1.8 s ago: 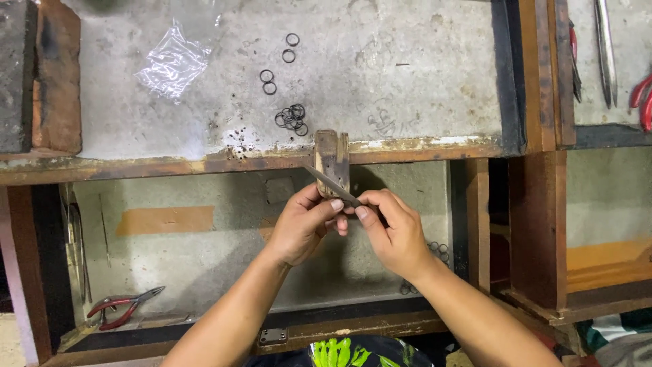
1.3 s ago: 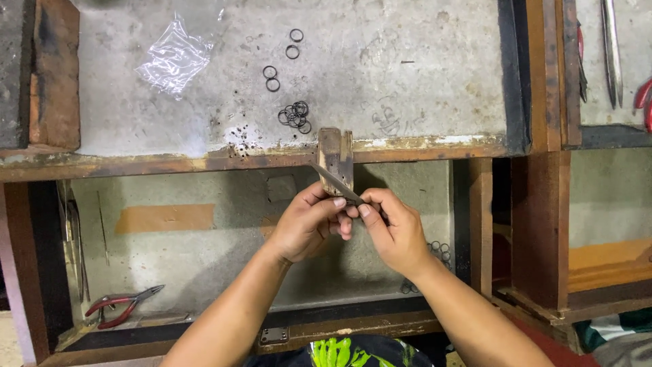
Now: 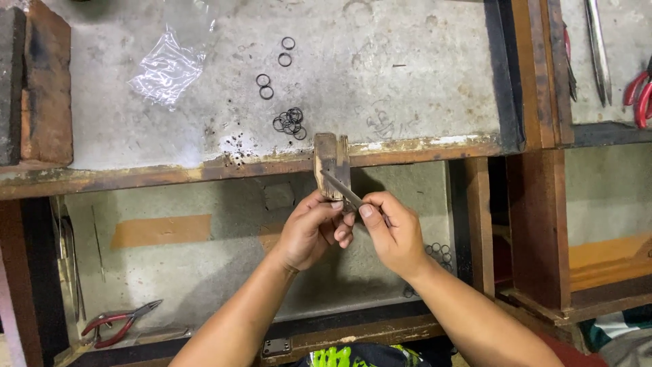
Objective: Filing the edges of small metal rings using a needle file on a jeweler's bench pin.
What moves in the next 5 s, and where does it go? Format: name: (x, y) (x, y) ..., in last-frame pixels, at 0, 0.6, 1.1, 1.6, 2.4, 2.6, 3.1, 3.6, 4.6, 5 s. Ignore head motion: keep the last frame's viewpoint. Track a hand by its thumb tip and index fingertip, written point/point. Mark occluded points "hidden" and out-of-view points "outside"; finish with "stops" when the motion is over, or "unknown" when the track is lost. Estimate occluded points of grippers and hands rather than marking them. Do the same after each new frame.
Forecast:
flat metal file: (347, 193) (352, 190) (338, 194) (342, 192) (363, 209) (371, 204) (338, 196) (357, 198) (340, 191) (360, 210)
right hand: (356, 202)/(350, 208) (362, 201)/(351, 209) (362, 206)/(357, 212) (349, 203)/(343, 216) (380, 219)/(377, 225) (389, 217)/(381, 225) (363, 204)/(361, 213) (377, 213)/(372, 218) (363, 204)/(357, 212) (377, 222)/(374, 228)

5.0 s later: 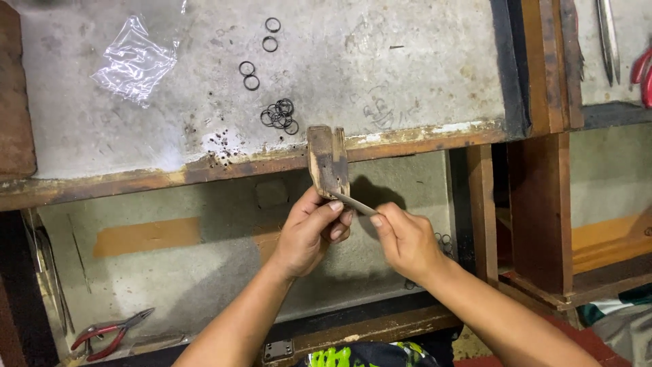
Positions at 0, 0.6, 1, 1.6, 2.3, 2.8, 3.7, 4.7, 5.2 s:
flat metal file: (360, 206) (343, 196) (366, 200) (374, 209) (372, 208) (345, 196) (378, 208) (339, 193) (378, 203)
right hand: (378, 218)/(375, 224) (366, 208)/(365, 216) (385, 216)/(380, 225) (392, 223)/(389, 231) (389, 222)/(388, 231) (367, 208)/(365, 217) (397, 224)/(394, 232) (362, 204)/(361, 215) (398, 219)/(395, 229)

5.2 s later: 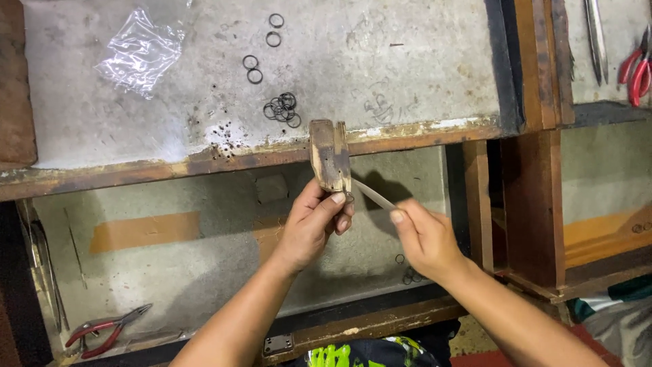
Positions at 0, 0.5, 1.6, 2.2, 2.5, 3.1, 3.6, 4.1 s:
flat metal file: (377, 198) (367, 200) (371, 204) (373, 208) (374, 208) (371, 209) (347, 186) (349, 188)
right hand: (397, 213)/(394, 224) (384, 213)/(383, 221) (394, 224)/(380, 206) (396, 230)/(387, 212) (396, 233)/(386, 216) (395, 232)/(382, 214) (382, 216)/(365, 198) (385, 221)/(368, 202)

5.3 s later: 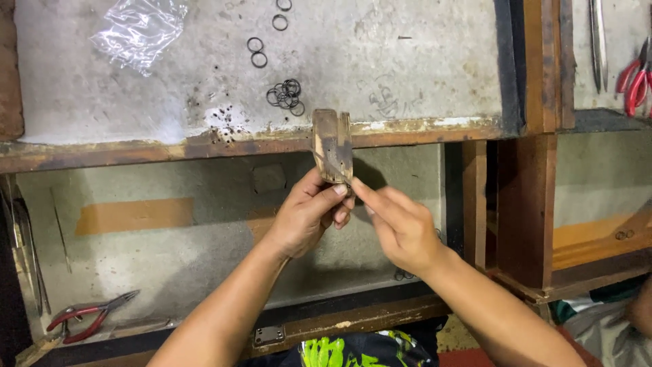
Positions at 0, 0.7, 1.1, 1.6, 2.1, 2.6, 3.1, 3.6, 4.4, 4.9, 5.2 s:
flat metal file: (340, 174) (337, 171) (338, 171) (338, 171) (350, 183) (361, 192) (342, 177) (406, 195) (395, 238) (401, 241) (404, 249)
small dark metal ring: (349, 190) (350, 190) (350, 191) (350, 191) (351, 190) (351, 190) (351, 191) (353, 207) (371, 240) (374, 244) (374, 251)
left hand: (345, 189)/(345, 182) (345, 188)/(346, 181) (346, 188)/(347, 181) (345, 188)/(347, 182) (345, 188)/(345, 183) (346, 189)/(346, 183) (345, 188)/(344, 184) (345, 206)/(347, 204) (364, 235)/(373, 231) (372, 245)/(378, 235) (369, 250)/(373, 240)
right hand: (375, 207)/(356, 188) (371, 205)/(355, 185) (372, 204)/(354, 183) (372, 204)/(354, 186) (384, 218)/(368, 199) (389, 223)/(373, 203) (375, 209)/(359, 190) (408, 232)/(405, 209) (368, 248)/(373, 245) (375, 258)/(379, 250) (377, 262)/(381, 256)

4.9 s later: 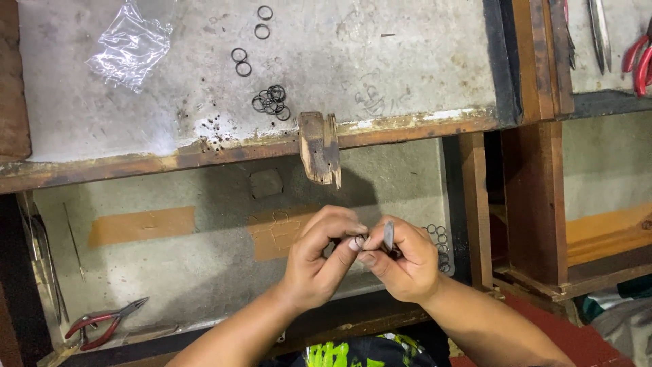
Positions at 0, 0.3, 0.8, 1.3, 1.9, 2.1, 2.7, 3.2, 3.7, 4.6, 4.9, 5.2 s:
flat metal file: (389, 238) (393, 245) (397, 238) (394, 232) (383, 215) (358, 190) (368, 200) (362, 204) (359, 204) (361, 207) (361, 207) (366, 209)
small dark metal ring: (361, 241) (361, 248) (363, 251) (365, 249) (358, 232) (346, 208) (334, 191) (331, 189) (337, 193) (334, 187) stops
left hand: (357, 241)/(363, 231) (355, 247)/(358, 237) (358, 252)/(355, 239) (355, 251)/(361, 240) (358, 235)/(364, 231) (346, 210)/(355, 219) (337, 196)/(342, 208) (332, 194)/(339, 205) (342, 200)/(340, 201) (334, 193)/(332, 212) stops
right hand: (363, 255)/(368, 247) (366, 259)/(370, 253) (372, 259)/(374, 251) (373, 257)/(374, 254) (369, 245)/(366, 236) (380, 232)/(365, 205) (394, 239)/(390, 211) (391, 239)/(384, 216) (386, 239)/(382, 218) (384, 248)/(379, 221) (387, 245)/(379, 221) (392, 248)/(388, 225)

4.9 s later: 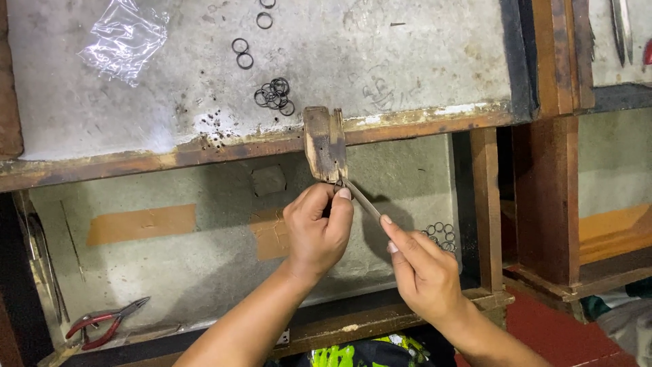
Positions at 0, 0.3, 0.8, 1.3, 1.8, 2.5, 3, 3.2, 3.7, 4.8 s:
flat metal file: (368, 206) (373, 209) (365, 191) (341, 169) (348, 181) (341, 164) (341, 164) (355, 191) (355, 191) (348, 179)
left hand: (342, 194)/(339, 212) (341, 193)/(337, 214) (343, 191)/(331, 217) (340, 190)/(343, 208) (343, 193)/(334, 216) (340, 191)/(344, 207) (340, 192)/(342, 208) (341, 192)/(343, 208) (342, 193)/(326, 218) (341, 191)/(342, 207)
right hand: (395, 246)/(387, 221) (400, 249)/(396, 225) (389, 234)/(386, 210) (375, 212)/(358, 187) (376, 221)/(367, 198) (365, 208)/(353, 182) (366, 208)/(354, 181) (379, 236)/(369, 209) (375, 237)/(374, 210) (375, 225)/(363, 198)

